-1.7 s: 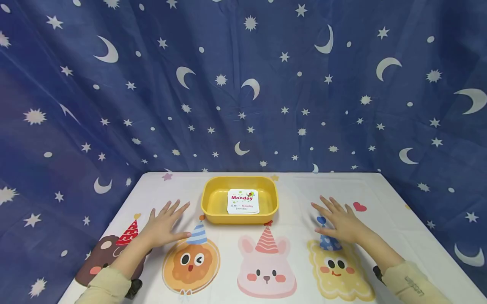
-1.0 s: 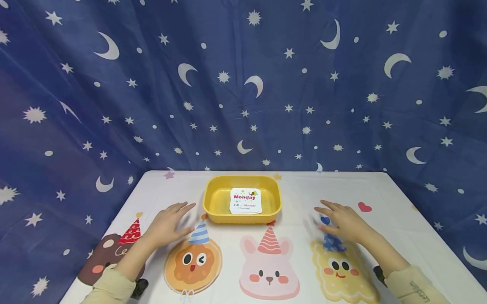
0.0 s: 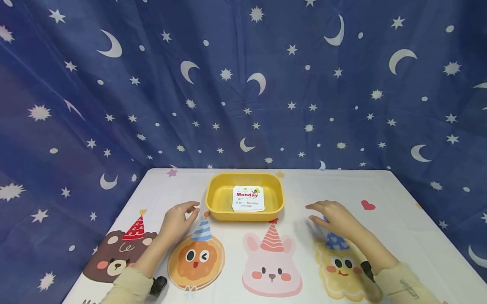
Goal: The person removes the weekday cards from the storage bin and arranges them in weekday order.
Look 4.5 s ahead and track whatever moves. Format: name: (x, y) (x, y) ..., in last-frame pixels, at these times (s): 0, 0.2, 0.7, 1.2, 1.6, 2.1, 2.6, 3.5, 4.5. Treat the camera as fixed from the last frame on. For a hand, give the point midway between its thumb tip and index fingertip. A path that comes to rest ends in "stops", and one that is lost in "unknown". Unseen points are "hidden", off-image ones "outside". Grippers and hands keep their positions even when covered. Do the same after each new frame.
left hand: (199, 207) (203, 200) (214, 192) (211, 188) (211, 188) (208, 191) stops
right hand: (307, 214) (296, 213) (277, 215) (262, 208) (255, 198) (251, 188) (247, 188) (242, 195) (242, 196)

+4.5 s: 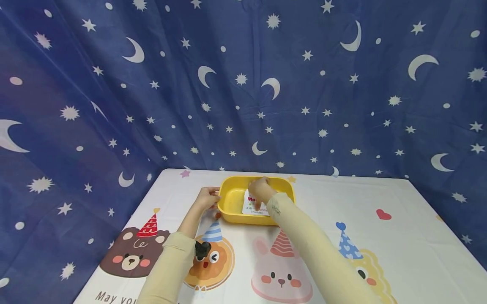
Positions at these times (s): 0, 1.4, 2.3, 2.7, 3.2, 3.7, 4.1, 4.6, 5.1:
white Monday card: (256, 203) (257, 199) (261, 188) (269, 187) (294, 199) (305, 206) (318, 203) (319, 204) (311, 200)
right hand: (253, 199) (257, 188) (267, 179) (277, 179) (302, 188) (316, 197) (329, 198) (331, 200) (323, 196)

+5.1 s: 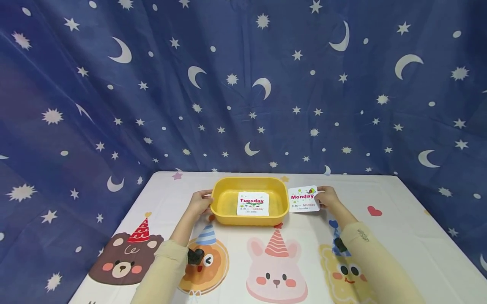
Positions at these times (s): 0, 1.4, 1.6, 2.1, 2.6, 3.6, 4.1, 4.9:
right hand: (315, 194) (312, 198) (312, 197) (315, 195) (306, 189) (272, 180) (253, 185) (242, 195)

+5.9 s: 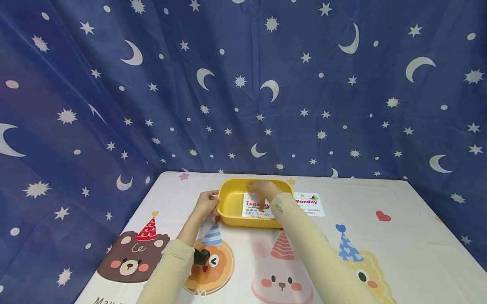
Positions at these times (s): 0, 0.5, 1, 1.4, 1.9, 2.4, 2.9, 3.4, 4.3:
white Tuesday card: (258, 205) (259, 205) (257, 203) (258, 201) (258, 202) (258, 203) (261, 201) (268, 200) (299, 213)
right hand: (252, 198) (253, 196) (253, 195) (254, 192) (255, 193) (259, 196) (263, 196) (273, 191) (307, 213)

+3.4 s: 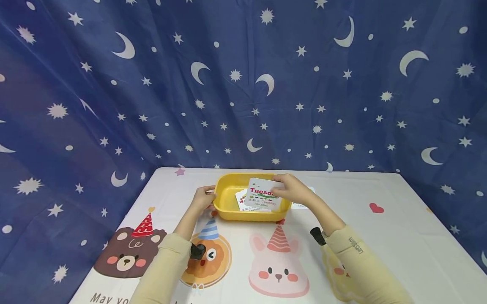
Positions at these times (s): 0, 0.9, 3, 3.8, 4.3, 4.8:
white Tuesday card: (264, 194) (295, 207) (339, 200) (336, 200) stops
right hand: (270, 186) (303, 207) (353, 197) (347, 198) stops

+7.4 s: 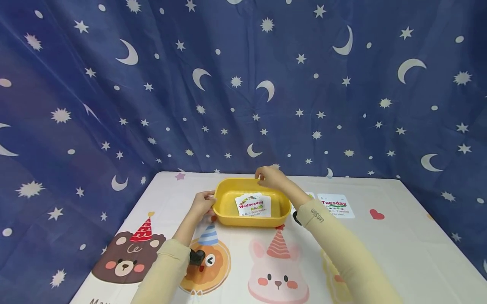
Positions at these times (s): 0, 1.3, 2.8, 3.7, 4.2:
white Wednesday card: (253, 205) (252, 205) (254, 202) (262, 186) (284, 184)
right hand: (256, 183) (252, 197) (255, 193) (265, 177) (289, 178)

